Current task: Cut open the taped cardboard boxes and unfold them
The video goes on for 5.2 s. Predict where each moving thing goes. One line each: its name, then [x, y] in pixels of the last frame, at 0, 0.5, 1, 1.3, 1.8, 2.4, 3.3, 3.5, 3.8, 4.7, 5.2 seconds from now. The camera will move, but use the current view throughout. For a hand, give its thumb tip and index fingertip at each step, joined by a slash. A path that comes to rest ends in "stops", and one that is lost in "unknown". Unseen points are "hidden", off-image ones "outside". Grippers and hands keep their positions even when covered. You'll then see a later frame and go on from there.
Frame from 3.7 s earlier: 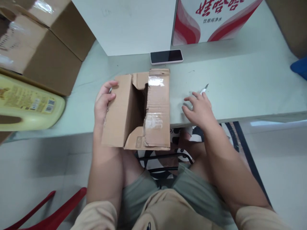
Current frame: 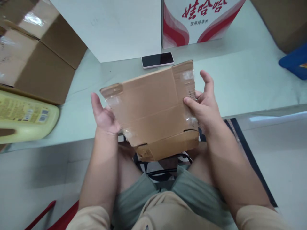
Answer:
brown taped cardboard box: [153, 112] [134, 63] [264, 47] outside [248, 17] stops
brown taped cardboard box: [34, 67] [34, 67] [34, 67] [34, 67] [34, 67] [34, 67] [66, 75] [103, 95] [125, 116] [134, 101] [140, 100]
left hand: [112, 93]/[124, 98] [99, 86]/[105, 85] [100, 84]/[102, 80] [100, 81]/[103, 77] [89, 80]/[96, 81] [35, 102]/[52, 109] [3, 128]/[5, 130] [11, 117]/[17, 110] [58, 88]/[86, 87] [89, 85]/[84, 81] [118, 86]/[121, 86]
right hand: [181, 98]/[195, 73] [189, 92]/[186, 95] [242, 97]/[250, 105] [304, 43]/outside [218, 78]/[220, 75] [9, 100]/outside [44, 70]/[51, 74] [86, 94]/[95, 98] [141, 133]/[138, 129] [162, 110]/[170, 86] [164, 110]/[159, 96]

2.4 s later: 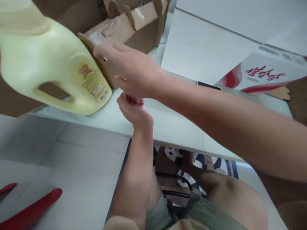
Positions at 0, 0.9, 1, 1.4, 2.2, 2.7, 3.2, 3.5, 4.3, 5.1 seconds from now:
brown taped cardboard box: [111, 40] [149, 68] [178, 100] [192, 127] [201, 117] [202, 118] [212, 99] [209, 95] [204, 108] [199, 117]
left hand: [132, 84]/[139, 95] [113, 99]/[116, 102] [125, 92]/[130, 88] [184, 89]/[188, 94] [201, 96]/[196, 90] [206, 103]/[204, 103] unknown
right hand: [122, 74]/[98, 64] [167, 66]/[166, 70] [217, 107]/[208, 110] [234, 157]/[229, 151] [245, 141]/[263, 126] [252, 143]/[245, 128] [253, 139]/[229, 121] [254, 146]/[250, 120] [234, 147]/[232, 138] [232, 150]/[231, 150]

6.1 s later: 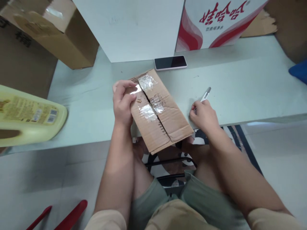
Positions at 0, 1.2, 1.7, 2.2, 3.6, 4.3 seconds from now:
brown taped cardboard box: [158, 112] [164, 109] [164, 109] [166, 109] [165, 108] [165, 111]
white utility knife: [204, 96] [211, 84] [217, 85] [233, 79] [181, 131] [218, 134]
left hand: [136, 91]/[134, 89] [153, 100]/[144, 88] unknown
right hand: [193, 110]/[190, 110] [187, 116]/[194, 111] [187, 118]/[192, 112] [222, 102]/[209, 105] [181, 141]/[173, 135] [237, 136]/[224, 140]

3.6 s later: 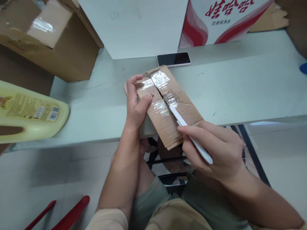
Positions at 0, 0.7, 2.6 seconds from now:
brown taped cardboard box: [168, 106] [168, 109] [173, 91]
white utility knife: [187, 130] [227, 134] [209, 95]
right hand: [186, 140]/[177, 134] [249, 136]/[233, 140] [196, 120]/[206, 94]

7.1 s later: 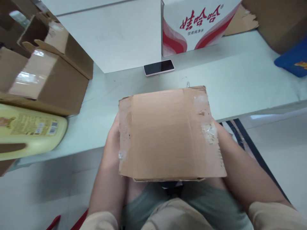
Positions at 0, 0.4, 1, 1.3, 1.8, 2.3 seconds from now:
brown taped cardboard box: hidden [163, 126] [162, 123] [160, 122] [165, 113] [140, 77]

